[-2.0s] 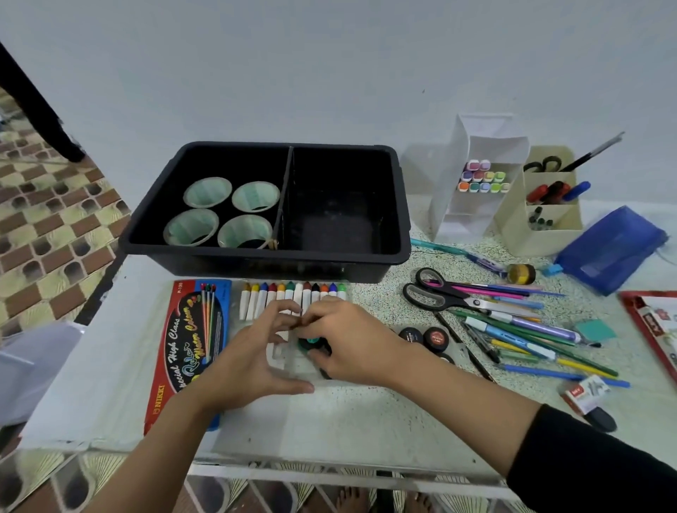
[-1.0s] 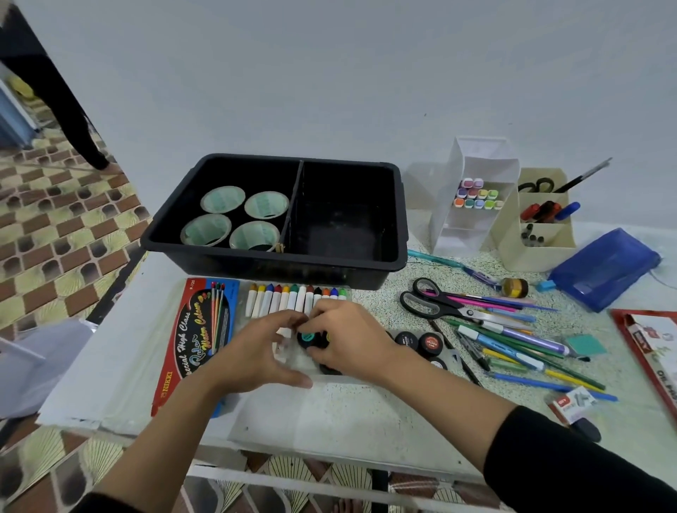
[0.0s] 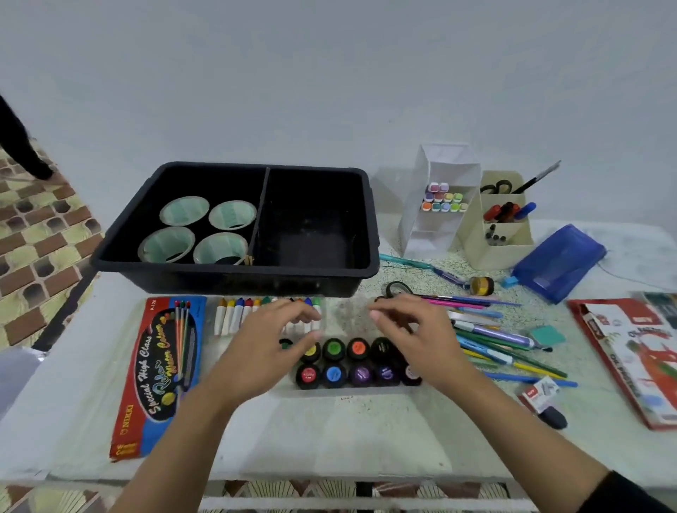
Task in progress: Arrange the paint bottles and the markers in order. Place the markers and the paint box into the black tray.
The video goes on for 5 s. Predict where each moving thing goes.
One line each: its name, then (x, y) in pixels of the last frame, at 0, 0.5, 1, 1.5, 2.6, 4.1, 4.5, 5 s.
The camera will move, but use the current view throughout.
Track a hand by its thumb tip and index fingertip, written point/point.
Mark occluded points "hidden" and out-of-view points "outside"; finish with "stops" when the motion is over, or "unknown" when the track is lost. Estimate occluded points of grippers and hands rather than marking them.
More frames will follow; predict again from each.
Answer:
ochre-yellow paint bottle with black cap: (481, 286) (483, 288) (460, 294) (312, 345) (252, 384) stops
clear tray of white markers with colored tips: (264, 310) (264, 310) (264, 310) (264, 310) (264, 310) (267, 316) (275, 327) (297, 327)
red and blue water color box: (161, 370) (161, 370) (161, 370) (161, 370) (161, 370) (161, 370) (161, 370) (178, 369)
left hand: (321, 331)/(321, 319) (429, 340)/(423, 334) (412, 331)/(406, 326) (283, 349)/(297, 333) (254, 353)/(266, 342) (223, 346)/(211, 291) (194, 347)/(187, 305) (203, 347)/(166, 301)
right hand: (374, 314)/(368, 309) (473, 290)/(477, 276) (442, 303)/(442, 280) (304, 357)/(300, 333) (249, 394)/(261, 387) (306, 299)/(302, 301) (307, 310)/(302, 306) (330, 303)/(320, 302)

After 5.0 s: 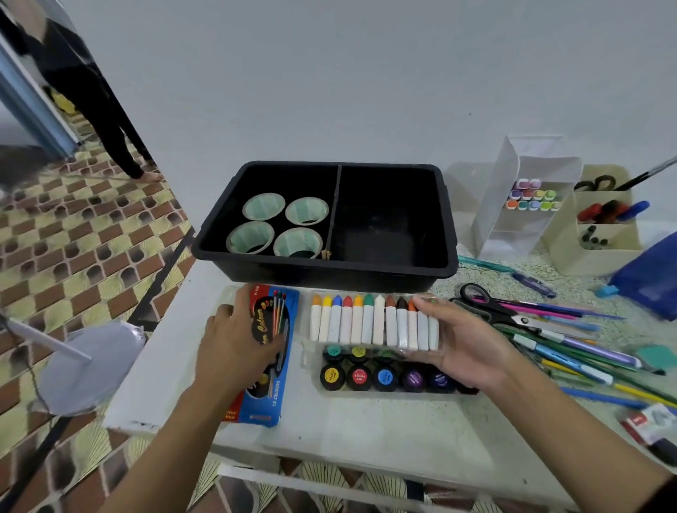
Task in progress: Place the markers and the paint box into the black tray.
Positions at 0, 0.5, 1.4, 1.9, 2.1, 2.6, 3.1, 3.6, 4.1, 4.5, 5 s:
clear tray of white markers with colored tips: (373, 323) (393, 315) (463, 263) (463, 263) (460, 263) (470, 272) (455, 265) (443, 271) (443, 273) (446, 274) (440, 265)
red and blue water color box: (262, 352) (260, 326) (327, 211) (306, 232) (317, 230) (344, 235) (330, 246) (331, 246) (332, 246) (334, 254) (328, 243)
left hand: (283, 334)/(252, 289) (260, 291)/(253, 278) (309, 203)/(305, 194) (295, 197)/(299, 204) (297, 201)/(306, 203) (333, 212)/(337, 207) (341, 245)/(303, 220) (376, 256)/(369, 228) (387, 289)/(379, 229) (395, 287)/(394, 228) (387, 253)/(380, 224)
right hand: (409, 302)/(395, 299) (437, 293)/(420, 295) (518, 257)/(496, 253) (516, 256)/(496, 256) (514, 255)/(486, 255) (520, 257)/(494, 253) (500, 257)/(484, 253) (486, 263)/(472, 260) (484, 266)/(469, 261) (484, 261)/(475, 260) (488, 262)/(478, 259)

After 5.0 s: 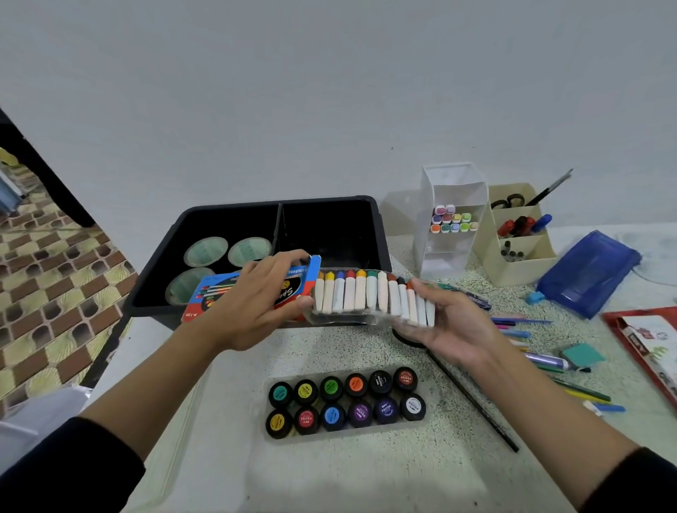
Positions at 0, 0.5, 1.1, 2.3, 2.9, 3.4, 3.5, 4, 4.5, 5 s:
clear tray of white markers with colored tips: (371, 296) (373, 292) (395, 321) (394, 324) (384, 333) (374, 335) (374, 334) hidden hidden hidden
red and blue water color box: (251, 291) (253, 291) (266, 310) (279, 328) (278, 343) (279, 351) (282, 352) (301, 357) (311, 360) (247, 330)
left hand: (311, 293)/(311, 263) (314, 300)/(311, 264) (334, 333)/(324, 282) (367, 362)/(351, 293) (371, 375)/(351, 312) (375, 380)/(350, 318) (378, 375)/(353, 308) (386, 375)/(356, 313) (385, 359)/(350, 303) (275, 307)/(256, 277)
right hand: (412, 288)/(404, 286) (411, 284)/(402, 283) (429, 303)/(393, 301) (411, 309)/(376, 306) (386, 320)/(365, 311) (359, 338)/(355, 325) (357, 334)/(353, 322) (359, 329)/(342, 344) (360, 308)/(343, 338) (268, 296)/(267, 280)

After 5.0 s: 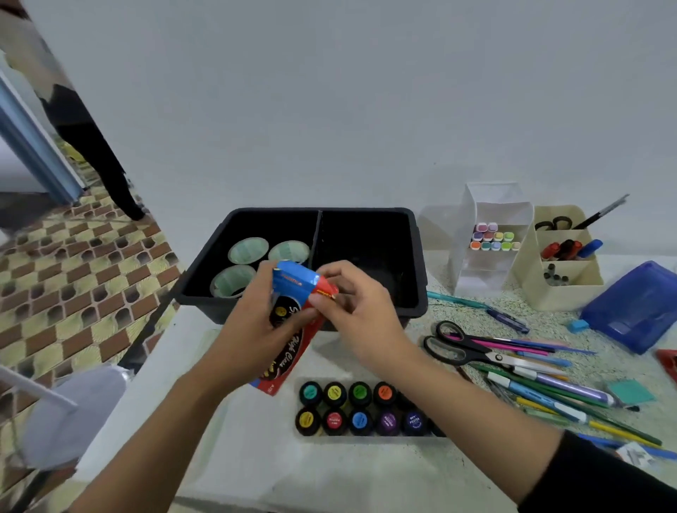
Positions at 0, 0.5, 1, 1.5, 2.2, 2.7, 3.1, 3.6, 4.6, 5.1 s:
red and blue water color box: (290, 326) (214, 351) (205, 355) (213, 348) (286, 286) (385, 264) (377, 288) (380, 280) stops
clear paint case with paint bottles: (372, 409) (372, 409) (372, 409) (372, 409) (372, 409) (372, 409) (372, 409) (372, 409) (348, 391) (349, 388)
clear plastic paint case lid: (212, 418) (212, 418) (212, 418) (212, 418) (212, 418) (212, 418) (212, 418) (212, 418) (207, 399) (272, 396)
left hand: (317, 307)/(302, 277) (191, 318)/(194, 302) (180, 315)/(191, 309) (196, 310)/(205, 298) (279, 239)/(281, 213) (373, 223)/(372, 220) (378, 270)/(360, 258) (371, 284)/(380, 275) (239, 391)/(215, 350) (252, 443)/(276, 379)
right hand: (311, 296)/(312, 281) (235, 315)/(232, 306) (227, 316)/(230, 312) (240, 305)/(232, 291) (317, 235)/(323, 217) (435, 260)/(429, 258) (430, 283)/(420, 264) (431, 298)/(426, 285) (352, 426)/(355, 368) (386, 355)/(380, 352)

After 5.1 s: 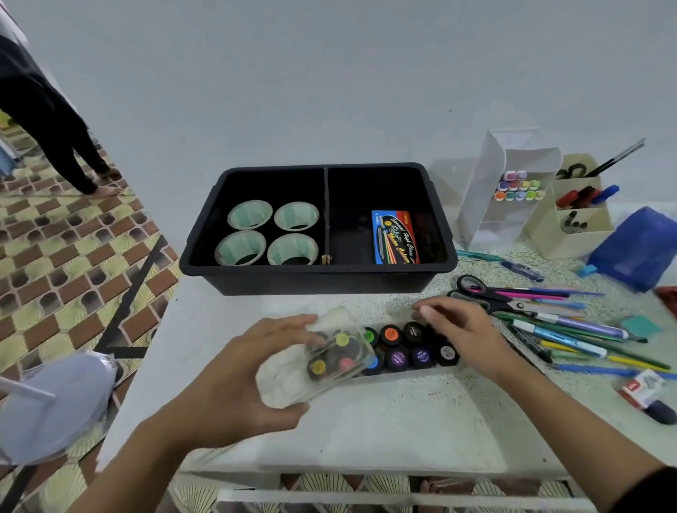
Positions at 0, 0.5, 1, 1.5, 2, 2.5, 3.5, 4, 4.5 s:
ochre-yellow paint bottle with black cap: (318, 368) (318, 368) (318, 368) (318, 368) (318, 368) (318, 368) (318, 368) (318, 368) (338, 319)
teal paint bottle with black cap: (336, 343) (336, 343) (336, 343) (336, 343) (336, 343) (336, 343) (336, 343) (336, 343) (340, 302)
clear plastic paint case lid: (312, 362) (436, 337) (436, 333) (428, 328) (421, 333) (404, 342) (398, 341) (396, 338) (396, 335)
left hand: (307, 411)/(325, 343) (408, 376)/(448, 325) (416, 375)/(419, 310) (416, 375)/(418, 314) (420, 380)/(398, 308) (304, 337)/(314, 334) (319, 351)/(309, 341) (341, 341)/(335, 318) (386, 376)/(367, 325)
right hand: (422, 311)/(413, 309) (462, 314)/(458, 337) (451, 338)/(453, 337) (452, 337)/(453, 338) (444, 335)/(453, 334) (423, 326)/(436, 318) (422, 331)/(444, 324) (431, 328)/(442, 331) (420, 353)/(445, 326)

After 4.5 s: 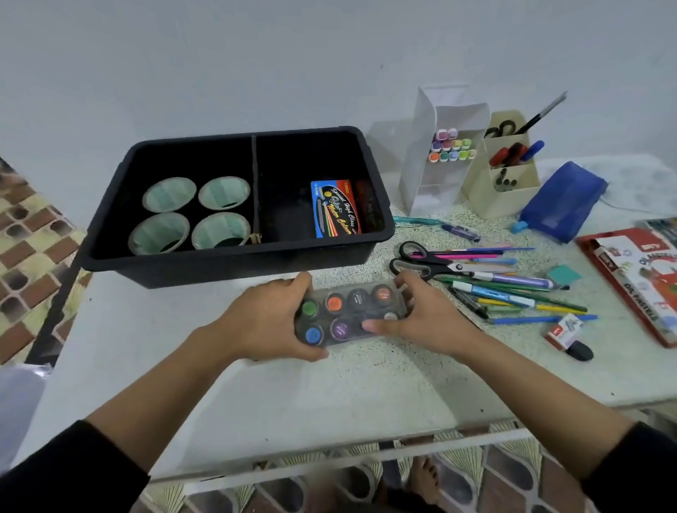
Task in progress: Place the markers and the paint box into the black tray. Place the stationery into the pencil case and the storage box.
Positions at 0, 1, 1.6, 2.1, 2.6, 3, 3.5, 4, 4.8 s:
ochre-yellow paint bottle with black cap: (279, 293) (302, 218) (296, 246) (299, 251) (300, 251) hidden hidden hidden hidden
teal paint bottle with black cap: (266, 281) (277, 213) (276, 247) (275, 247) (276, 247) hidden hidden hidden hidden
clear paint case with paint bottles: (325, 317) (295, 187) (283, 217) (285, 219) (285, 214) stops
clear plastic paint case lid: (325, 314) (295, 188) (283, 218) (286, 219) (285, 213) (285, 206) stops
blue mesh pencil case: (563, 201) (563, 201) (563, 201) (563, 201) (563, 201) (563, 201) (563, 201) (563, 201) (588, 199)
left hand: (328, 354)/(307, 304) (283, 166)/(273, 160) (267, 187)/(248, 157) (261, 185)/(242, 155) (272, 200)/(263, 182) (283, 198)/(283, 195) (425, 211)/(425, 217) (592, 234)/(590, 225) (588, 186)/(610, 175)
right hand: (362, 326)/(387, 295) (308, 153)/(306, 147) (287, 195)/(298, 197) (303, 203)/(306, 204) (322, 222)/(320, 210) (312, 220)/(309, 217) (444, 189)/(438, 189) (621, 201)/(611, 196) (605, 173)/(590, 171)

